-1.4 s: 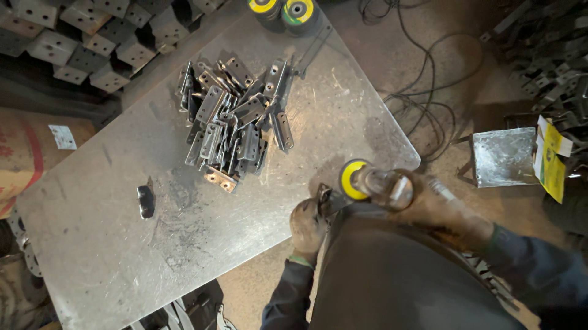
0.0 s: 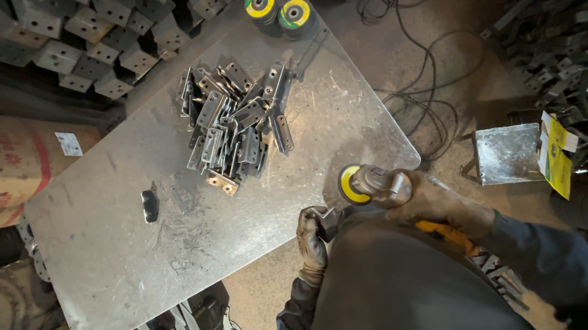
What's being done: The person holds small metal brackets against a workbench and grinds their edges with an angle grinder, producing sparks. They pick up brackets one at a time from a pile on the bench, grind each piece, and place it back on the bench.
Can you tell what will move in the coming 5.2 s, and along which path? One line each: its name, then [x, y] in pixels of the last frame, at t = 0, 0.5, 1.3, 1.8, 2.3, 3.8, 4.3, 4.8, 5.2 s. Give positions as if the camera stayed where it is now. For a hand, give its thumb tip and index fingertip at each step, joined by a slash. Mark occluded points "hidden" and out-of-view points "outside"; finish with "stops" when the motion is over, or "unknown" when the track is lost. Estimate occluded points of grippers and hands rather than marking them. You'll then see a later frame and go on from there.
angle grinder with yellow disc: [393, 188] [389, 194] [400, 186] [376, 197] [382, 189] [418, 178] [400, 195] [407, 180] [422, 171]
small metal angle bracket: [326, 221] [324, 219] [295, 218] [317, 219] [324, 215] [319, 218] [327, 210] [338, 215] [326, 210]
left hand: [311, 217]/[323, 213] [311, 212]/[321, 213] [297, 216]/[290, 211] [314, 219]/[312, 208] [320, 223]/[315, 209] [314, 244]/[311, 236] [333, 225]/[325, 217] [333, 236]/[329, 229] [312, 224]/[308, 219]
right hand: [386, 216]/[382, 188] [385, 226]/[367, 197] [390, 212]/[387, 190] [378, 226]/[361, 183] [379, 219]/[366, 193] [410, 206]/[396, 178] [401, 228]/[379, 192] [404, 208]/[387, 185] [418, 198]/[401, 170]

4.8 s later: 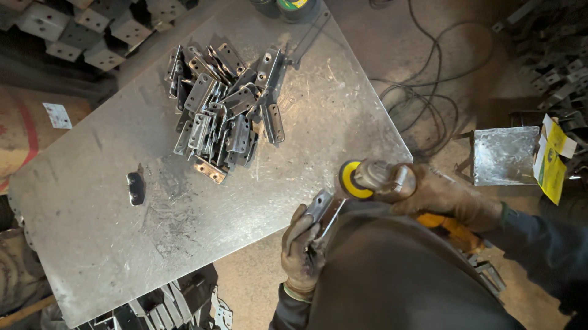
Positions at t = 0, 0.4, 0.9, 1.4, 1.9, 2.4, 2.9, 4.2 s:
angle grinder with yellow disc: [397, 182] [413, 174] [424, 168] [420, 165] [413, 162] [416, 157] [420, 154] [350, 113]
small metal angle bracket: [323, 214] [312, 207] [308, 200] [312, 205] [290, 195] [273, 165] [267, 168] [251, 115]
left hand: [318, 233]/[315, 225] [299, 218]/[296, 212] [292, 212]/[294, 207] [301, 226]/[297, 212] [288, 209]/[288, 196] [259, 176]/[266, 162] [265, 171]/[264, 157] [377, 164]/[387, 142]
right hand: [390, 211]/[376, 185] [406, 201]/[392, 171] [417, 196]/[402, 169] [411, 191]/[398, 168] [402, 188]/[396, 168] [401, 182]/[402, 163] [405, 177]/[405, 159] [350, 138]/[341, 116]

